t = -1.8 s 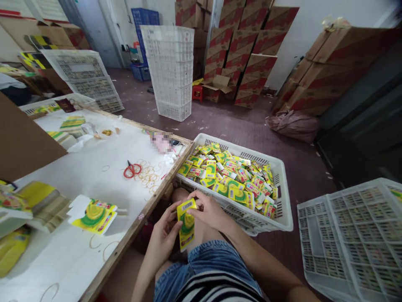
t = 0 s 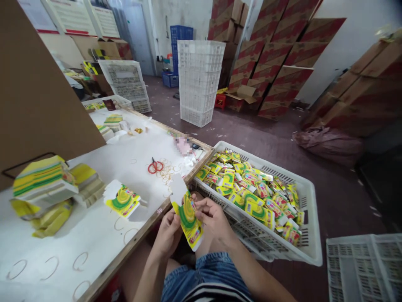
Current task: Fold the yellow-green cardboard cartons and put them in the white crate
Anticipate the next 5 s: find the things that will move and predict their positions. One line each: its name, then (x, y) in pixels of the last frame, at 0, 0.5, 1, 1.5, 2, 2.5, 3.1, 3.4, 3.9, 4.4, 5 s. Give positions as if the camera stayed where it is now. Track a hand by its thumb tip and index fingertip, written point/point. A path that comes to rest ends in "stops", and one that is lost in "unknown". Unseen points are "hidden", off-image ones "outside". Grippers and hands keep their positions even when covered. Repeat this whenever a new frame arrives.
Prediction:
yellow-green carton: (188, 215) (193, 209) (200, 223) (199, 220) (202, 225) hidden hidden hidden hidden hidden hidden
yellow-green carton: (122, 200) (122, 200) (122, 200) (122, 200) (122, 200) (122, 197) (165, 201) (183, 209) (181, 210) (182, 210) (181, 215)
yellow-green carton: hidden hidden hidden hidden hidden hidden hidden hidden (169, 205) (122, 205) (124, 207)
left hand: (179, 215)/(191, 204) (192, 208)/(182, 195) (197, 222)/(194, 211) (195, 216)/(194, 202) (198, 218)/(196, 202) (132, 203)/(124, 198) (151, 218)/(159, 209) (174, 213)/(173, 202) (173, 207)/(174, 212) (130, 204)/(124, 196) (180, 209)/(183, 200)
right hand: (194, 212)/(194, 208) (196, 208)/(198, 203) (202, 211)/(199, 208) (205, 203)/(199, 202) (198, 211)/(198, 205) (214, 186)/(211, 185) (190, 195)/(179, 205) (190, 205)/(190, 200) (187, 204)/(188, 204) (189, 202)/(191, 200) (184, 215)/(186, 211)

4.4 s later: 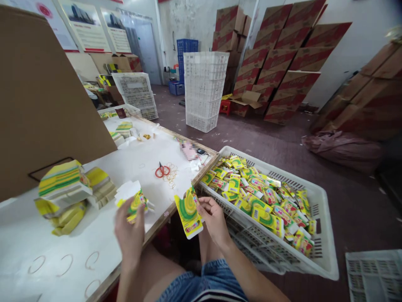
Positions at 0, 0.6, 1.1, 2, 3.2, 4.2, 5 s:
yellow-green carton: (189, 211) (189, 216) (198, 218) (206, 226) hidden hidden hidden
yellow-green carton: (134, 206) (136, 207) (136, 207) (136, 207) (132, 198) (196, 223) (196, 238)
left hand: (142, 204)/(136, 198) (187, 211)/(190, 203) (197, 222)/(188, 198) (204, 225)/(201, 207) (127, 211)/(126, 209) (195, 223)/(200, 211) (195, 220)/(210, 229)
right hand: (196, 205)/(198, 203) (191, 218)/(193, 214) (202, 214)/(200, 196) (207, 217)/(205, 205) (217, 199)/(215, 200) (200, 228)/(197, 226) (202, 224)/(202, 216)

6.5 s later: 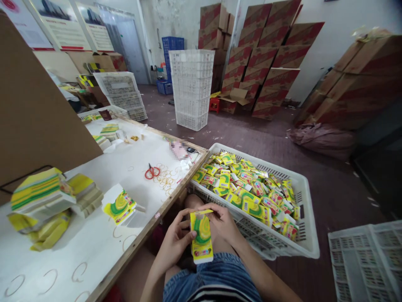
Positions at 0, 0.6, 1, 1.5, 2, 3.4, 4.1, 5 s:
yellow-green carton: (202, 236) (200, 230) (214, 190) hidden hidden hidden hidden hidden
yellow-green carton: (120, 206) (120, 206) (120, 206) (121, 207) (119, 207) (179, 217) (192, 239) (195, 229)
left hand: (199, 233)/(195, 213) (198, 226)/(194, 208) (162, 213)/(150, 199) (127, 223)/(129, 219) (131, 216)/(129, 215) (178, 217)/(178, 211) (190, 237)/(183, 220) (193, 226)/(191, 212)
right hand: (206, 211)/(199, 209) (200, 221)/(199, 210) (213, 184)/(207, 178) (202, 189)/(198, 187) (151, 217)/(150, 217) (185, 218)/(186, 221) (194, 215)/(197, 224) (198, 219)/(195, 211)

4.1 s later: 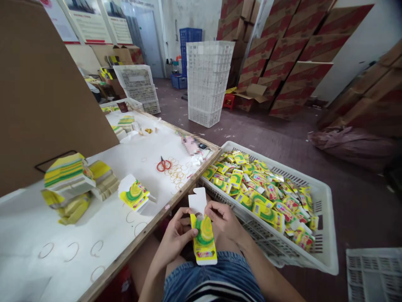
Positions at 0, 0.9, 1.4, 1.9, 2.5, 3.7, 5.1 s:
yellow-green carton: (203, 233) (205, 224) (212, 221) hidden hidden hidden hidden
yellow-green carton: (134, 194) (134, 194) (134, 194) (135, 191) (135, 188) (204, 202) (205, 209)
left hand: (200, 230)/(193, 213) (203, 220)/(201, 206) (200, 213)/(194, 198) unknown
right hand: (205, 210)/(207, 219) (207, 214)/(205, 206) (219, 203)/(219, 197) (236, 191)/(234, 192) (215, 198)/(211, 200) (206, 208)/(202, 211) (209, 215)/(210, 194)

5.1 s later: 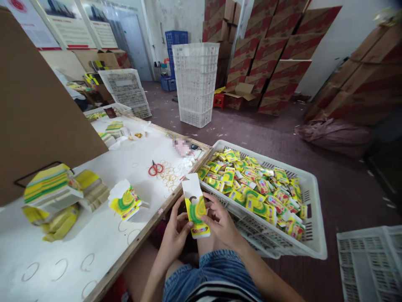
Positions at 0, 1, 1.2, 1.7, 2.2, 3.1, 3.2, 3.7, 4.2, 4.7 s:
yellow-green carton: (197, 211) (204, 230) (205, 233) (204, 224) (212, 228) hidden hidden hidden hidden hidden
yellow-green carton: (126, 201) (126, 201) (126, 201) (126, 201) (126, 201) (126, 201) (126, 201) (131, 195) (130, 194) (128, 193)
left hand: (194, 221)/(183, 198) (199, 231)/(191, 205) (200, 230)/(195, 205) (201, 224)/(200, 206) (207, 222)/(203, 205) unknown
right hand: (201, 216)/(201, 195) (206, 212)/(202, 199) (209, 212)/(203, 210) (208, 215)/(207, 205) (211, 209)/(208, 204) (227, 192)/(226, 192) (224, 193)/(223, 194) (213, 198)/(211, 199) (211, 201)/(209, 203) (207, 203)/(203, 207)

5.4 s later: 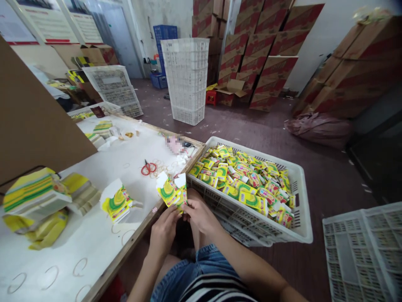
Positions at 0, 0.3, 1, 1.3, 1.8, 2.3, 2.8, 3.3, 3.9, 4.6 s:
yellow-green carton: (170, 193) (183, 193) (189, 207) (191, 207) (201, 209) (202, 214) (204, 223) (200, 217) (226, 208) (288, 215)
yellow-green carton: (180, 194) (160, 183) stops
left hand: (177, 215)/(181, 211) (171, 206)/(168, 196) (182, 213)/(187, 200) (182, 210)/(184, 203) (195, 212)/(184, 196) (196, 221)/(193, 206) (197, 224)/(191, 199) (200, 219)/(197, 202) (208, 209)/(202, 193) (158, 194)/(151, 186)
right hand: (177, 203)/(178, 210) (183, 198)/(182, 205) (186, 216)/(186, 215) (189, 217)/(189, 224) (200, 207)/(202, 193) (198, 210)/(197, 203) (203, 203)/(203, 204) (201, 211)/(199, 202) (227, 196)/(222, 197) (280, 204)/(276, 207)

